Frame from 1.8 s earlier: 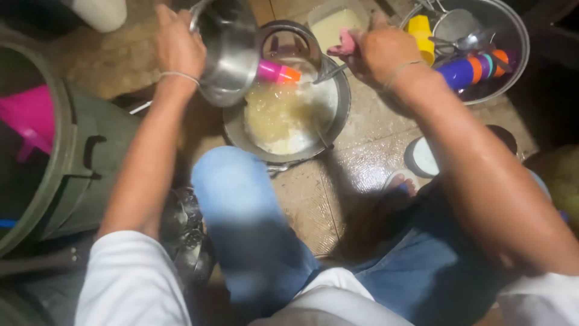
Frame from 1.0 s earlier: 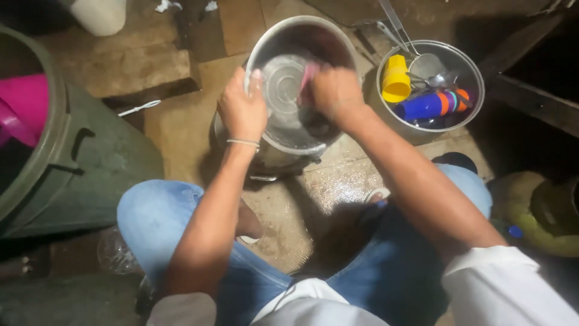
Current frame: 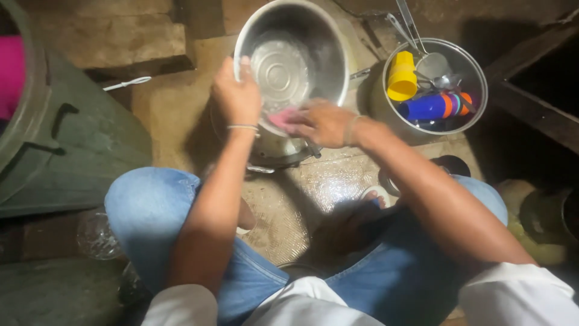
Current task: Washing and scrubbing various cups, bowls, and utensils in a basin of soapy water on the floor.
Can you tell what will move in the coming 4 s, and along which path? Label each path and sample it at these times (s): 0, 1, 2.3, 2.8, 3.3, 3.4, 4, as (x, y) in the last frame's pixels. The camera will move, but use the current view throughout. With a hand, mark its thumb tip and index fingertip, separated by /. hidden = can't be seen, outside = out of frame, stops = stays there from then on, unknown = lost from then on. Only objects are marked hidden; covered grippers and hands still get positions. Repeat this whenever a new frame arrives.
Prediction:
stainless steel bowl: (291, 66) (292, 50) (302, 57) (308, 101) (287, 75) (285, 75) (328, 93)
pink sponge: (283, 119) (339, 79) (359, 56) (311, 68) (320, 58) (311, 63) (331, 25)
left hand: (245, 61)/(242, 74) (244, 63)/(249, 73) (330, 130)/(327, 102) (290, 89)/(300, 87) (244, 62)/(265, 64) (245, 64)/(266, 67) (285, 78)/(295, 100)
right hand: (287, 129)/(283, 121) (323, 87)/(325, 89) (350, 76)/(352, 81) (318, 72)/(312, 57) (331, 55)/(321, 48) (319, 63)/(317, 43) (339, 33)/(337, 40)

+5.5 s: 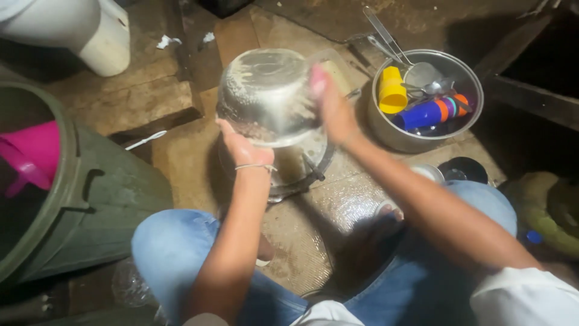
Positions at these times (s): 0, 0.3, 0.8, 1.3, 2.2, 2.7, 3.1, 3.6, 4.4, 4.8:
stainless steel bowl: (270, 97) (290, 128) (314, 135) (265, 102) (243, 81) (149, 213) (137, 276) (117, 254) stops
pink sponge: (318, 81) (272, 112) (310, 84) (285, 111) (353, 68) (355, 84) (356, 94) (376, 66) (379, 58) (375, 56)
purple plastic cup: (253, 112) (253, 112) (253, 112) (253, 112) (253, 112) (253, 112) (253, 112) (253, 112) (231, 116) (253, 142)
pink plastic cup: (264, 116) (264, 116) (264, 116) (264, 116) (264, 116) (264, 116) (264, 116) (264, 116) (266, 129) (266, 135)
stack of orange plastic cups: hidden hidden (277, 118) (277, 118) (277, 118) (277, 118) (277, 118) (277, 118) (265, 119) (279, 123)
left hand: (216, 119)/(240, 105) (268, 119)/(274, 123) (292, 126)/(287, 145) (226, 103)/(247, 111) (210, 76)/(196, 69) (146, 250)/(134, 242) (154, 285)/(146, 277) (232, 154)/(231, 138) (249, 124)/(269, 113) (275, 135)/(272, 124)
right hand: (317, 74)/(317, 94) (279, 109)/(274, 84) (314, 80)/(311, 65) (292, 108)/(293, 80) (350, 59)/(345, 77) unknown

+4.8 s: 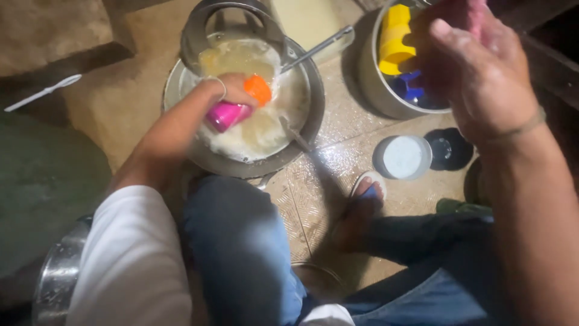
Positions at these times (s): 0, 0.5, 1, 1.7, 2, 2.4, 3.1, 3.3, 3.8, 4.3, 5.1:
pink sponge: (457, 27) (463, 37) (414, 30) (356, 19) (378, 12) (381, 39) (400, 28) (335, 56) (322, 64) (297, 64) (274, 59)
purple plastic cup: (223, 116) (264, 134) (278, 103) (301, 77) (318, 97) (322, 141) (348, 172) (309, 141) (297, 116) (289, 96) (242, 54)
pink plastic cup: (241, 107) (270, 118) (282, 81) (337, 49) (376, 113) (404, 246) hidden hidden outside (243, 117) hidden
stack of orange plastic cups: (257, 91) (272, 99) (277, 52) outside outside (358, 78) (406, 159) (364, 106) (239, 86) (176, 25) (248, 227)
left hand: (253, 108)/(246, 89) (276, 123)/(273, 111) (277, 77)/(283, 67) (300, 1)/outside (295, 26)/(296, 0) (351, 44)/(334, 17) (382, 122)/(360, 82) (318, 77)/(329, 70) (260, 63)/(258, 43) (216, 28)/(191, 25) (257, 49)/(272, 34)
right hand: (440, 37)/outside (439, 37)/(429, 20) (419, 21)/(407, 16) (357, 23)/outside (339, 25)/outside (394, 57)/outside (416, 37)/outside (326, 82)/(350, 4) (268, 161)/(280, 49) (297, 137)/(292, 58) (274, 120)/(252, 82)

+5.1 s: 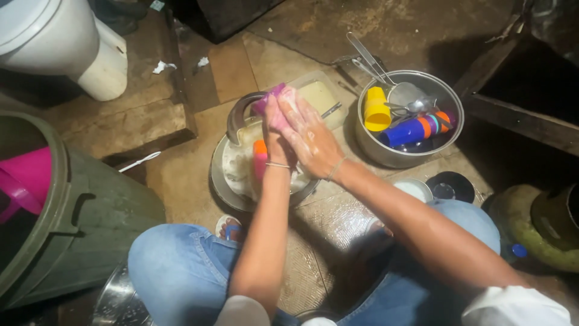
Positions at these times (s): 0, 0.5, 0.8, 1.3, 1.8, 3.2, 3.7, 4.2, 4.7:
pink sponge: (285, 101) (316, 88) (316, 92) (310, 93) (300, 133) hidden hidden hidden hidden
purple plastic cup: (270, 101) (298, 109) (296, 99) (299, 114) (288, 129) (304, 104) (305, 103) (305, 100) (300, 98)
left hand: (275, 95)/(285, 92) (275, 102)/(280, 91) (272, 91)/(289, 71) (318, 131)/(301, 103) (273, 105)/(281, 120) (296, 109)/(289, 88) (291, 84)/(300, 100) (307, 87)/(298, 85) (325, 120)/(301, 91)
right hand: (286, 133)/(274, 115) (322, 90)/(317, 67) (316, 96)/(325, 68) (322, 100)/(326, 91) (312, 148)/(306, 142) (300, 118)/(303, 111) (294, 127)/(295, 103) (294, 133)/(293, 108) (294, 102)/(300, 106)

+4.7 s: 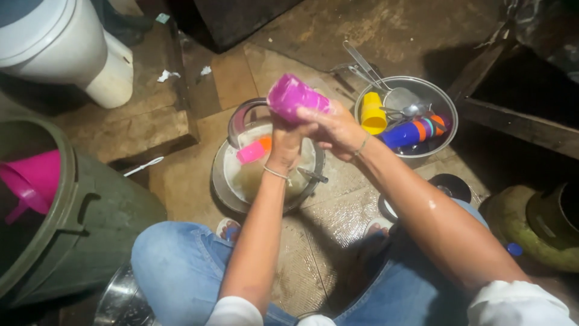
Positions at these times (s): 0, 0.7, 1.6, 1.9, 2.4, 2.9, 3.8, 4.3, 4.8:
pink sponge: hidden (301, 100) hidden hidden hidden hidden hidden (403, 194) (335, 106)
purple plastic cup: (297, 100) (297, 115) (322, 144) (297, 130) (343, 141) (430, 122) hidden hidden (380, 84)
pink plastic cup: (251, 152) (251, 152) (251, 152) (251, 152) (251, 152) (251, 152) (265, 129) (268, 130) (259, 135)
stack of orange plastic cups: (266, 143) (266, 143) (266, 143) (266, 143) (266, 143) (266, 143) (272, 113) (274, 107) (247, 113)
left hand: (322, 121)/(298, 93) (315, 136)/(289, 101) (317, 135)/(323, 122) (292, 130)/(303, 121) (323, 161)/(328, 157) (251, 159)/(250, 165) (260, 155)/(237, 143) (276, 140)/(258, 147) (265, 119)/(282, 124)
right hand: (291, 103)/(297, 107) (294, 96)/(301, 88) (331, 80)/(308, 96) (287, 126)/(298, 110) (336, 138)/(348, 125) (422, 119)/(438, 116) (388, 183)/(398, 165) (406, 191)/(409, 193) (328, 109)/(335, 112)

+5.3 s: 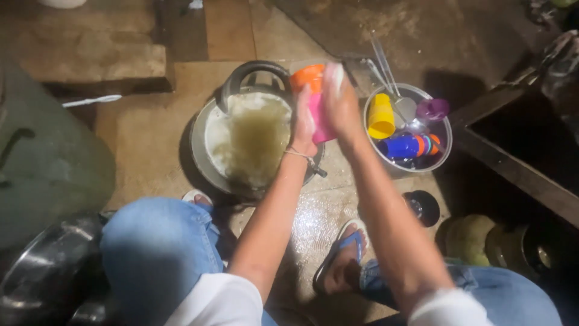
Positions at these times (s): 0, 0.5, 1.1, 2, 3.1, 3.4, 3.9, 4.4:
pink sponge: (332, 80) (330, 102) (328, 104) (343, 92) (317, 105) (314, 103) (342, 132) (339, 140)
pink plastic cup: (321, 120) (316, 115) (312, 135) (327, 139) (304, 112) (311, 128) (326, 143) (326, 137)
stack of orange plastic cups: (308, 80) (317, 89) (315, 96) (322, 101) (277, 93) (294, 95) (316, 104) (296, 100)
left hand: (305, 89)/(320, 83) (299, 101)/(305, 91) (320, 101)/(316, 96) (325, 101)/(319, 92) (296, 79)/(275, 90) (295, 97)/(292, 95) (314, 115)/(313, 95) (294, 84)/(286, 85)
right hand: (331, 74)/(323, 71) (312, 115)/(327, 94) (328, 98)/(317, 103) (340, 84)/(335, 77) (310, 135)/(311, 116) (322, 118)/(319, 96) (315, 147)/(317, 119) (315, 163)/(326, 129)

